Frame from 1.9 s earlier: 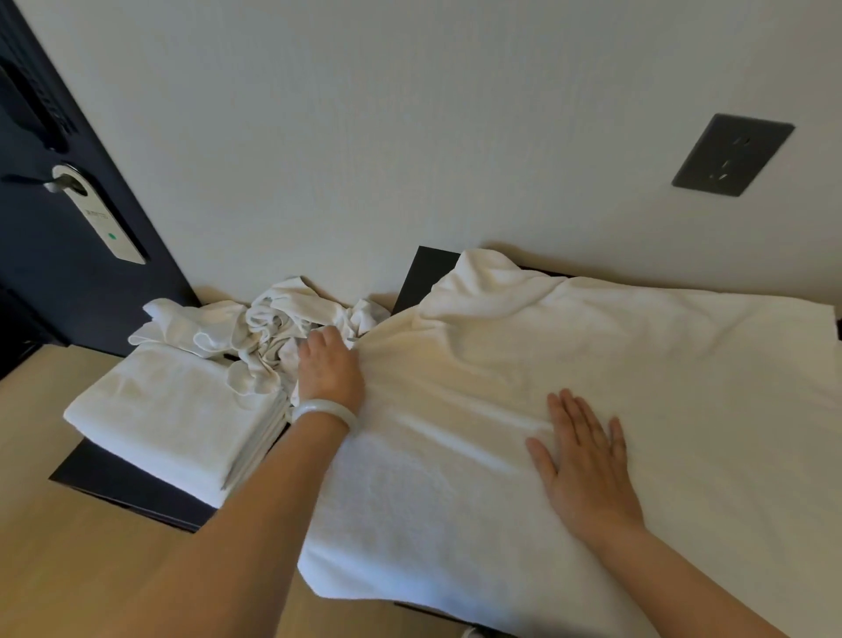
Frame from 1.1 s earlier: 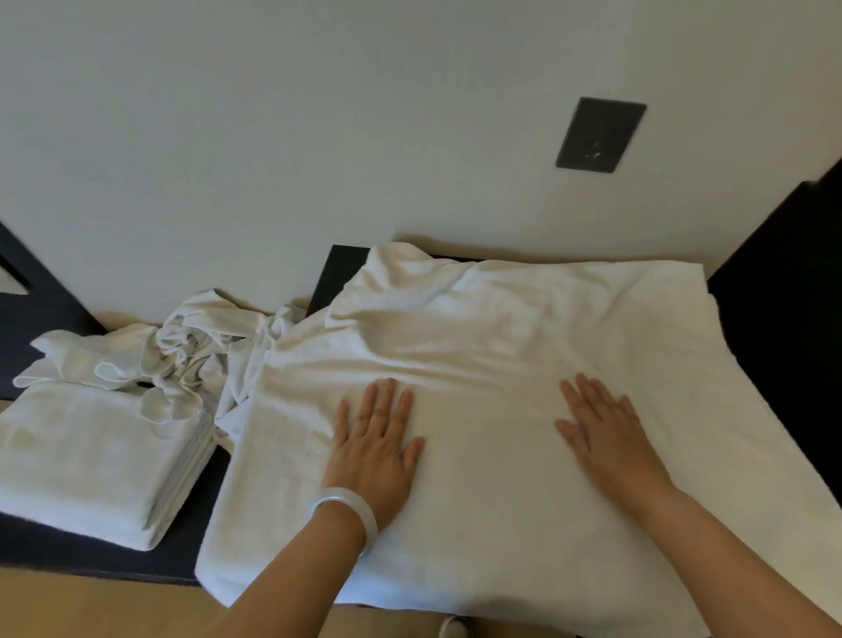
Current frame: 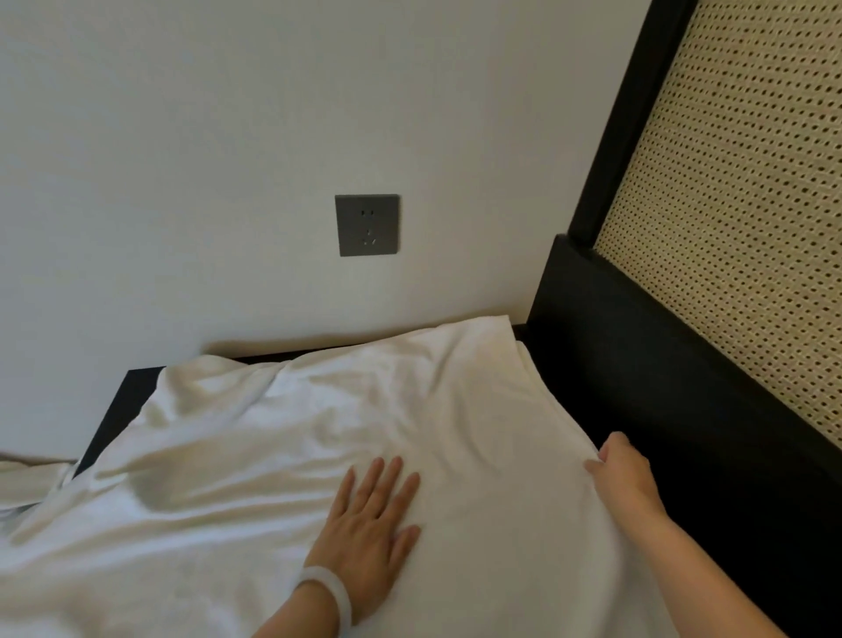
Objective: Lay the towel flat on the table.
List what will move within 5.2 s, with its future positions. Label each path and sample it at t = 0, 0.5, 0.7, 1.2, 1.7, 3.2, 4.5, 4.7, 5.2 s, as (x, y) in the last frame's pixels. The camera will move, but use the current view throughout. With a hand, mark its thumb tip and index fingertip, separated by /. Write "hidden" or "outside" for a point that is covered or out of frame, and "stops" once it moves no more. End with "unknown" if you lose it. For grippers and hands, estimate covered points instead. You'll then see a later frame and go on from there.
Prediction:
large white towel: (335, 513) (342, 525) (360, 521) (363, 528) (373, 530) (339, 476) (357, 504) (350, 505) (334, 495)
left hand: (408, 523)/(404, 488) (363, 528)/(357, 486) (263, 566)/(254, 522) (240, 610)/(205, 570) (186, 583)/(177, 544) (157, 410)/(152, 404) (113, 541)/(92, 538) (33, 488)/(44, 487) (39, 405)/(46, 412)
right hand: (589, 463)/(603, 461) (503, 478)/(506, 432) (527, 499)/(535, 468) (402, 516)/(405, 475) (364, 530)/(362, 511) (322, 403)/(317, 362) (345, 416)/(343, 410) (352, 413)/(329, 430) (333, 433)/(332, 443)

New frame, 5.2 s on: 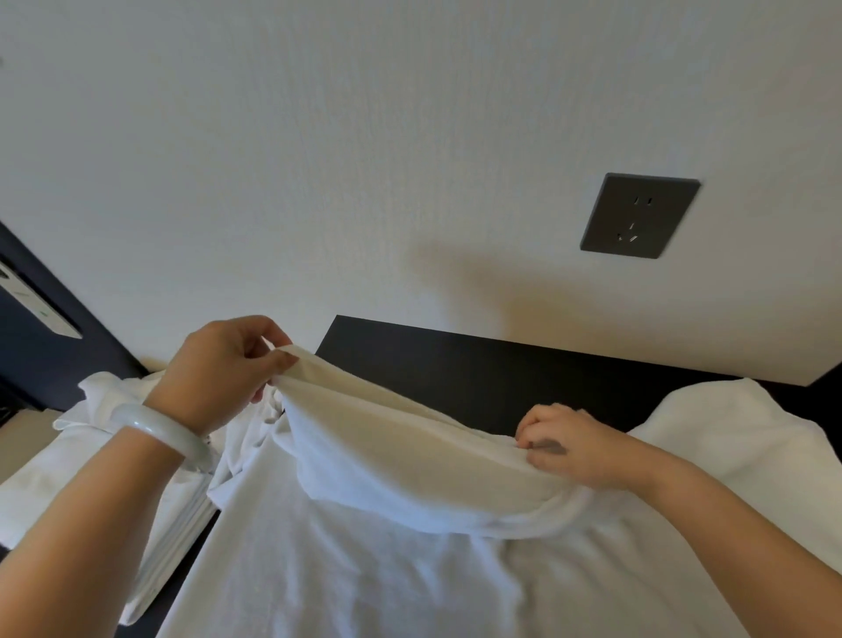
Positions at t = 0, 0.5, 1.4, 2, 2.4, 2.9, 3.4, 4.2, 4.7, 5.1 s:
large white towel: (526, 546) (507, 480) (521, 488) (514, 556) (504, 529) (506, 482) (510, 486) (494, 470) (499, 466) (509, 472)
left hand: (287, 351)/(291, 360) (293, 236)/(298, 247) (321, 458)/(320, 419) (274, 589)/(270, 520) (318, 525)/(313, 481) (308, 366)/(316, 357) (341, 346)/(326, 342) (304, 314)/(306, 304) (364, 377)/(357, 343) (399, 390)/(383, 364)
right hand: (522, 456)/(519, 468) (555, 318)/(555, 326) (544, 436)/(560, 407) (537, 548)/(551, 507) (521, 482)/(533, 457) (492, 366)/(486, 364) (518, 407)/(527, 394) (535, 344)/(529, 338) (442, 412)/(438, 379) (471, 390)/(484, 368)

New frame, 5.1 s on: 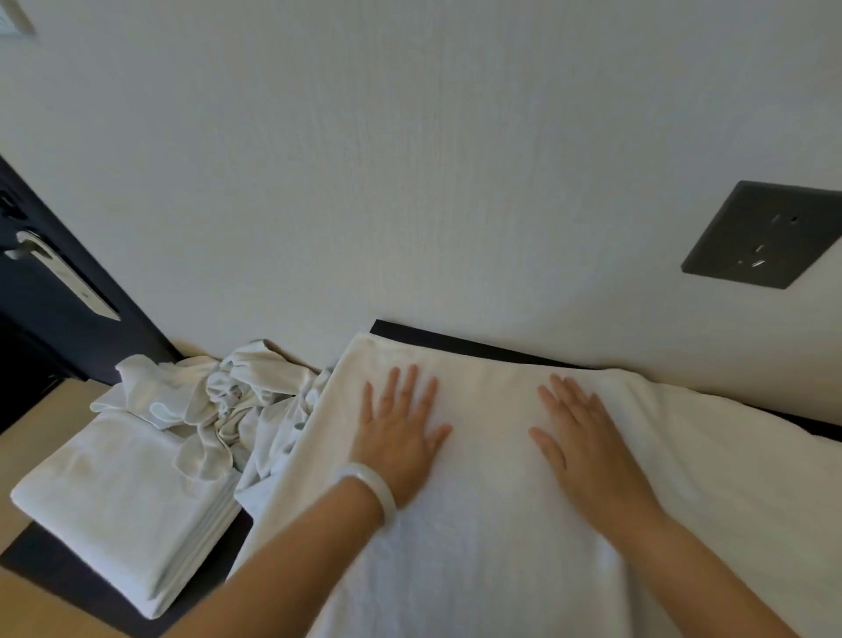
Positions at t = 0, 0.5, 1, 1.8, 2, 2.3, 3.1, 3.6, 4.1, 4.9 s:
large white towel: (572, 526) (596, 603) outside (576, 596) (580, 599) (586, 617) (566, 586) (566, 538) (592, 573) (594, 569)
left hand: (448, 418)/(427, 381) (497, 577)/(463, 537) (435, 570)/(426, 483) (547, 569)/(533, 512) (544, 571)/(532, 514) (556, 581)/(542, 512) outside/(638, 589) (706, 585)/(690, 527) (750, 561)/(762, 513) (605, 444)/(585, 402)
right hand: (530, 425)/(542, 394) (745, 611)/(750, 562) outside/(712, 609) outside outside outside outside outside outside outside

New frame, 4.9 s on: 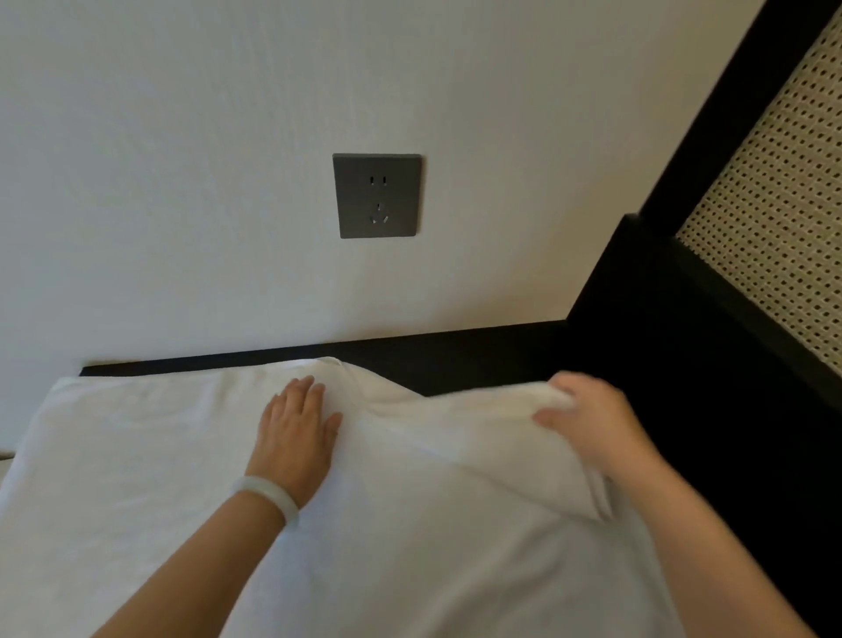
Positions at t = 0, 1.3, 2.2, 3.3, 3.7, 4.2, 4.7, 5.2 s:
large white towel: (342, 520) (355, 461) (367, 462) (344, 515) (342, 523) (340, 528) (345, 503) (351, 503)
left hand: (338, 406)/(322, 375) (424, 336)/(424, 339) (394, 347)/(382, 346) (495, 454)/(494, 400) (493, 453)/(493, 400) (470, 481)/(454, 433) (396, 481)/(391, 457) (300, 381)/(304, 354)
right hand: (534, 416)/(541, 413) (568, 335)/(573, 334) (566, 332)/(565, 324) (599, 491)/(623, 504) (621, 491)/(635, 496) (525, 487)/(529, 447) (395, 386)/(410, 356) (393, 394)/(407, 355)

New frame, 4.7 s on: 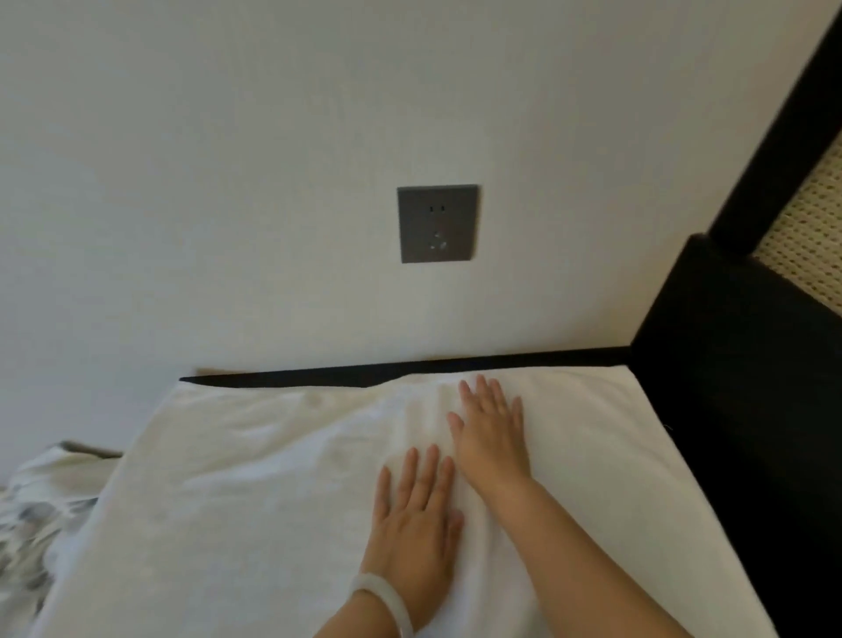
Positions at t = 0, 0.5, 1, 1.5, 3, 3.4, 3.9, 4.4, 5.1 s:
large white towel: (401, 520) (406, 521) (404, 516) (401, 514) (373, 515) (377, 515) (387, 522) (393, 531) (400, 564)
left hand: (452, 501)/(446, 478) (361, 398)/(366, 373) (354, 375)/(353, 363) (336, 428)/(336, 388) (173, 388)/(161, 380) (302, 419)/(299, 405) (345, 439)/(338, 397) (345, 440)/(336, 397) (300, 565)/(297, 493)
right hand: (452, 406)/(466, 378) (450, 413)/(463, 376) (450, 410)/(465, 375) (450, 411)/(464, 375) (323, 424)/(341, 385) (330, 426)/(344, 384) (491, 428)/(493, 397) (567, 405)/(578, 372) (577, 541)/(575, 471)

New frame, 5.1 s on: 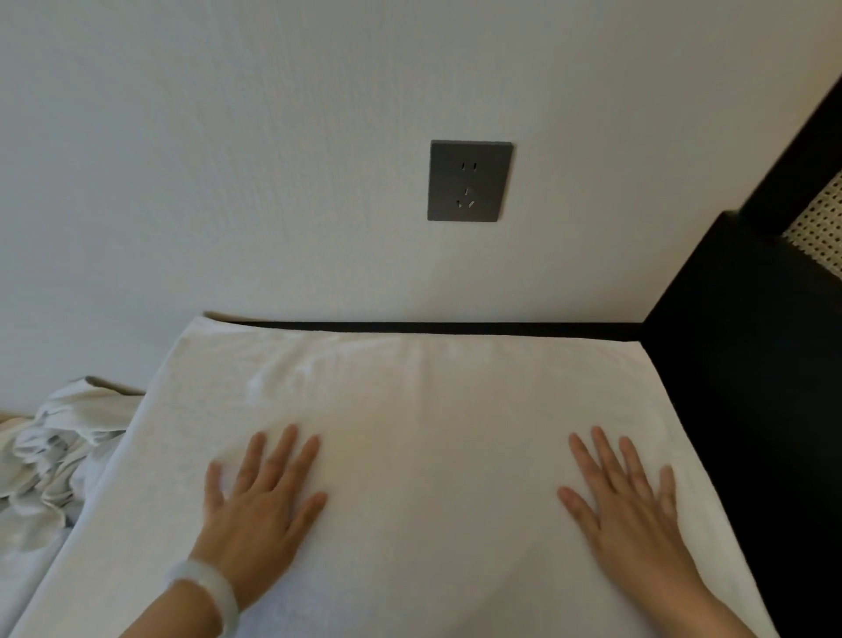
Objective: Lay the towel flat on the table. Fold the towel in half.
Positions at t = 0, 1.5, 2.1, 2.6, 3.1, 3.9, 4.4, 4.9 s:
large white towel: (408, 500) (402, 437) (387, 442) (376, 574) (391, 533) (406, 472) (401, 482) (386, 518)
left hand: (317, 492)/(313, 432) (241, 335)/(197, 321) (192, 301)/(190, 297) (60, 518)/(100, 538) (244, 466)/(230, 410) (197, 406)/(164, 386) (182, 389)/(180, 396) (90, 522)/(82, 494)
right hand: (576, 490)/(579, 431) (479, 344)/(474, 337) (487, 305)/(485, 304) (518, 543)/(536, 555) (489, 442)/(506, 394) (464, 412)/(465, 390) (553, 424)/(529, 402) (587, 521)/(562, 496)

